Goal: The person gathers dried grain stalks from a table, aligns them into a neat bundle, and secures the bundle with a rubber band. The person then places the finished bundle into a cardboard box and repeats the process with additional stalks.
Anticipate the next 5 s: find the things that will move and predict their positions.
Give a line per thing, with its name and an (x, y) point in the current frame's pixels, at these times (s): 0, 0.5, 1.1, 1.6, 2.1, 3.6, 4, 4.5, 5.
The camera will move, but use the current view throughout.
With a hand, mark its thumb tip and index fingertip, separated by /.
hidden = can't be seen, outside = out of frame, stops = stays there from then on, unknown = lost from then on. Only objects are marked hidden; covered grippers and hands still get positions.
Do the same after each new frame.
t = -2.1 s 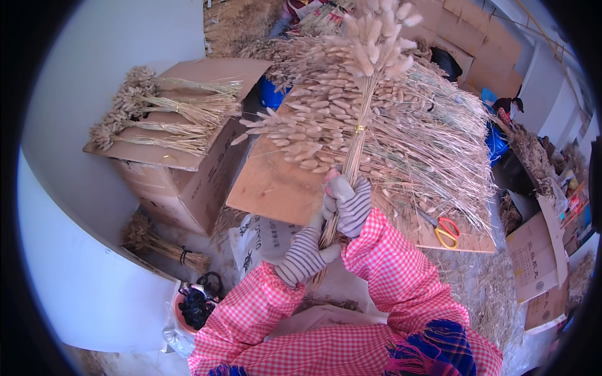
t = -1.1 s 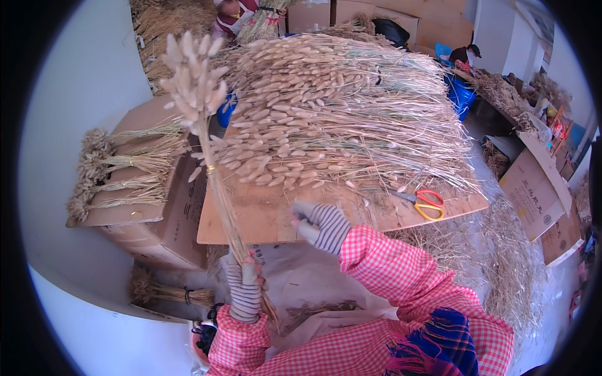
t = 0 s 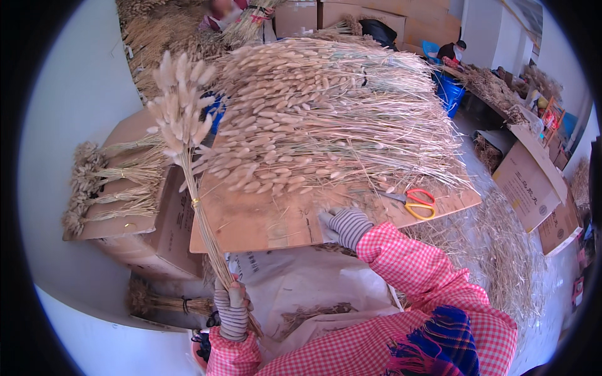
bundle of dried bunny-tail stalks: (196, 202) (199, 206) (133, 222) (110, 259) (115, 256) (207, 201) (209, 199) (243, 192) (251, 188)
gold twist tie: (129, 225) (129, 225) (129, 225) (129, 225) (129, 225) (209, 271) (248, 279) hidden hidden
left hand: (234, 281)/(234, 277) (236, 284)/(235, 279) (195, 289)/(194, 282) (170, 304)/(174, 300) (176, 304)/(178, 301) (243, 289)/(242, 277) (248, 283)/(244, 270) (263, 285)/(246, 263) (268, 284)/(253, 262)
right hand: (331, 224)/(328, 219) (325, 220)/(326, 212) (224, 247)/(209, 231) (142, 226)/(140, 220) (146, 218)/(148, 215) (225, 248)/(223, 250) (262, 274)/(261, 273) (262, 288)/(254, 281) (266, 286)/(256, 281)

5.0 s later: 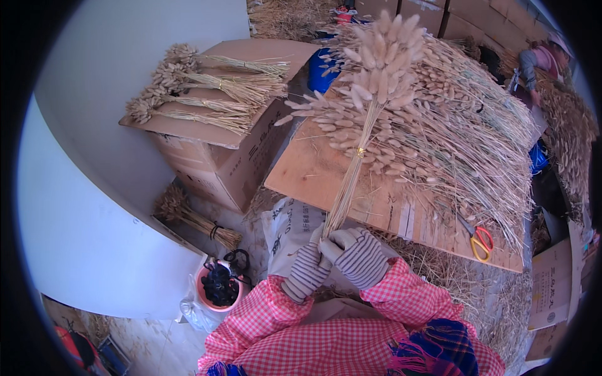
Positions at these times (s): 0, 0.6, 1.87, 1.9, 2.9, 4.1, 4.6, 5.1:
bundle of dried bunny-tail stalks: (360, 153) (354, 150) (368, 148) (368, 148) (374, 154) (382, 159) (389, 165) (388, 158)
left hand: (330, 250)/(326, 223) (331, 248)/(333, 237) (329, 233)/(336, 241) (329, 232)/(336, 240) (328, 234)/(338, 241) (332, 240)/(345, 244) (339, 242)/(349, 246) (339, 240)/(348, 246)
right hand: (330, 251)/(324, 242) (332, 253)/(336, 238) (338, 245)/(337, 238) (339, 245)/(337, 237) (344, 258)/(340, 251) (346, 267)/(345, 255) (349, 267)/(346, 253) (352, 258)/(351, 252)

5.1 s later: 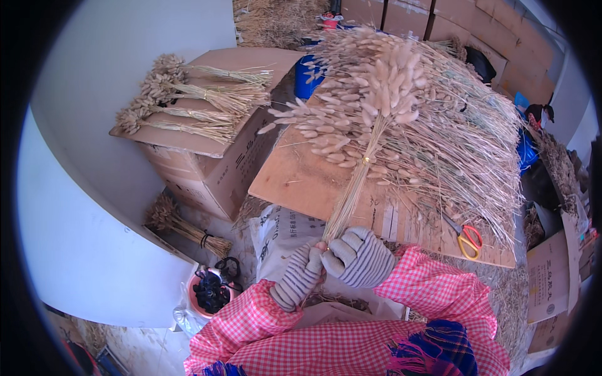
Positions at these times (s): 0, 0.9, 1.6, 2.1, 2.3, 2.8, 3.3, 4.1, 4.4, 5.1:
bundle of dried bunny-tail stalks: (366, 161) (355, 137) (359, 145) (369, 150) (376, 157) (381, 163) (390, 173) (373, 174) (383, 177) (366, 174)
gold twist tie: hidden (323, 238) (324, 239) (324, 241) (326, 252) (325, 247) (323, 247) (312, 247) (313, 250) (315, 255)
left hand: (320, 244)/(330, 249) (314, 228)/(327, 229) (314, 235)/(322, 232) (321, 236)/(329, 227) (321, 243)/(331, 238) (322, 246)/(320, 227) (323, 254)/(314, 225) (308, 253)/(306, 228) (311, 252)/(306, 230) (317, 261)/(313, 239)
right hand: (334, 260)/(332, 255) (341, 247)/(340, 228) (330, 247)/(331, 242) (333, 237)/(325, 247) (329, 247)/(327, 254) (331, 248)/(329, 240) (346, 236)/(343, 233) (356, 242)/(360, 221) (380, 196)/(380, 177) (373, 191)/(370, 193)

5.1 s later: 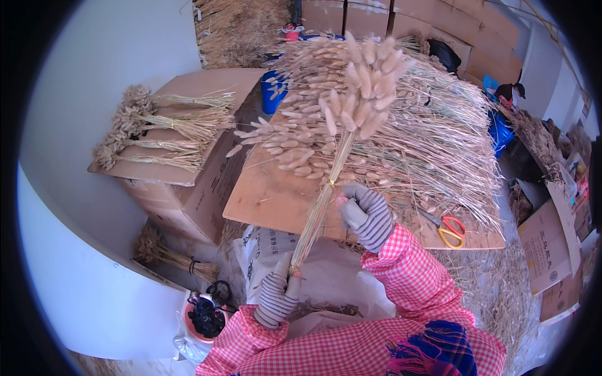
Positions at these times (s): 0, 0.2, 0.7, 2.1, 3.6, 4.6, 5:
bundle of dried bunny-tail stalks: (331, 183) (337, 187) (326, 183) (341, 196) (336, 185) (343, 196) (335, 199)
gold twist tie: (294, 269) (298, 272) (298, 271) (292, 273) (283, 262) (293, 270) hidden
left hand: (297, 274)/(290, 253) (300, 278)/(295, 258) (300, 275)/(305, 276) (303, 273)/(292, 251) (286, 270)/(274, 250) (297, 276)/(283, 255) (308, 265)/(294, 237)
right hand: (339, 199)/(337, 201) (339, 195)/(339, 204) (313, 266)/(309, 258) (326, 230)/(317, 218) (331, 239)/(330, 233) (327, 218)/(325, 212) (316, 236)/(313, 230)

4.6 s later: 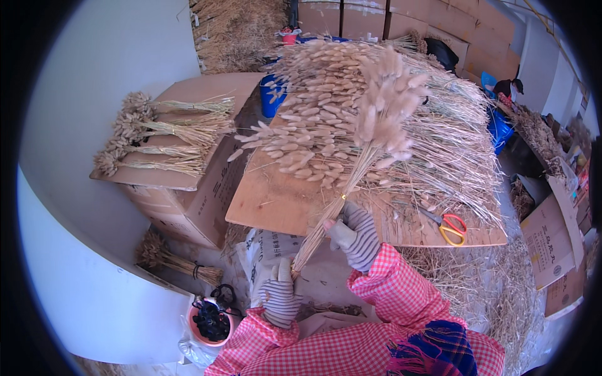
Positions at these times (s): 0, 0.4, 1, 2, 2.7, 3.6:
bundle of dried bunny-tail stalks: (343, 196) (335, 200) (326, 199) (330, 200) (339, 213) (328, 235)
left hand: (300, 278)/(286, 257) (311, 266)/(296, 238) (303, 267)/(297, 244) (307, 269)/(302, 247) (284, 265)/(280, 245) (283, 265)/(282, 248)
right hand: (328, 219)/(326, 213) (317, 237)/(314, 231) (322, 228)/(322, 224) (325, 232)/(328, 226) (334, 233)/(331, 218) (337, 238)/(338, 226)

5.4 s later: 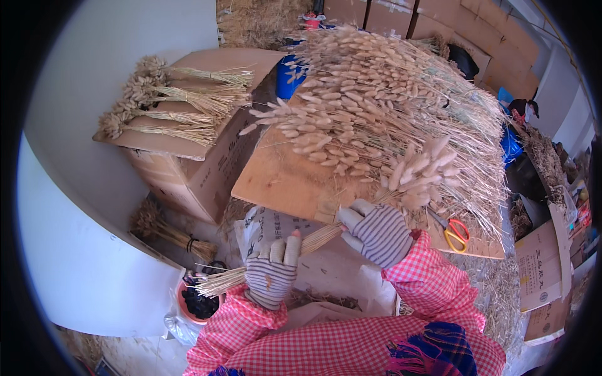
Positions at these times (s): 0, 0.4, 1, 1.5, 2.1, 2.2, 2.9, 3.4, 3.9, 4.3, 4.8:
bundle of dried bunny-tail stalks: (335, 228) (329, 231) (338, 227) (332, 229) (309, 155) (278, 136) (186, 172) (208, 163) (198, 182) (214, 185) (198, 177)
gold twist tie: hidden hidden hidden hidden hidden hidden hidden (247, 202) (217, 198) (237, 203) (220, 189)
left hand: (291, 248)/(292, 235) (290, 250)/(293, 233) (291, 250)/(292, 236) (290, 251)/(293, 234) (304, 227)/(297, 208) (305, 222)/(296, 197) (235, 193)/(242, 190) (278, 211)/(284, 186) (250, 193)/(259, 192) (272, 201)/(280, 200) (263, 171)/(271, 172)
right hand: (341, 239)/(341, 227) (333, 247)/(329, 235) (348, 232)/(352, 222) (337, 245)/(339, 234) (304, 275)/(295, 231) (300, 278)/(286, 241) (344, 272)/(338, 258) (313, 271)/(293, 250) (402, 258)/(400, 251) (454, 246)/(458, 233) (454, 253)/(463, 243)

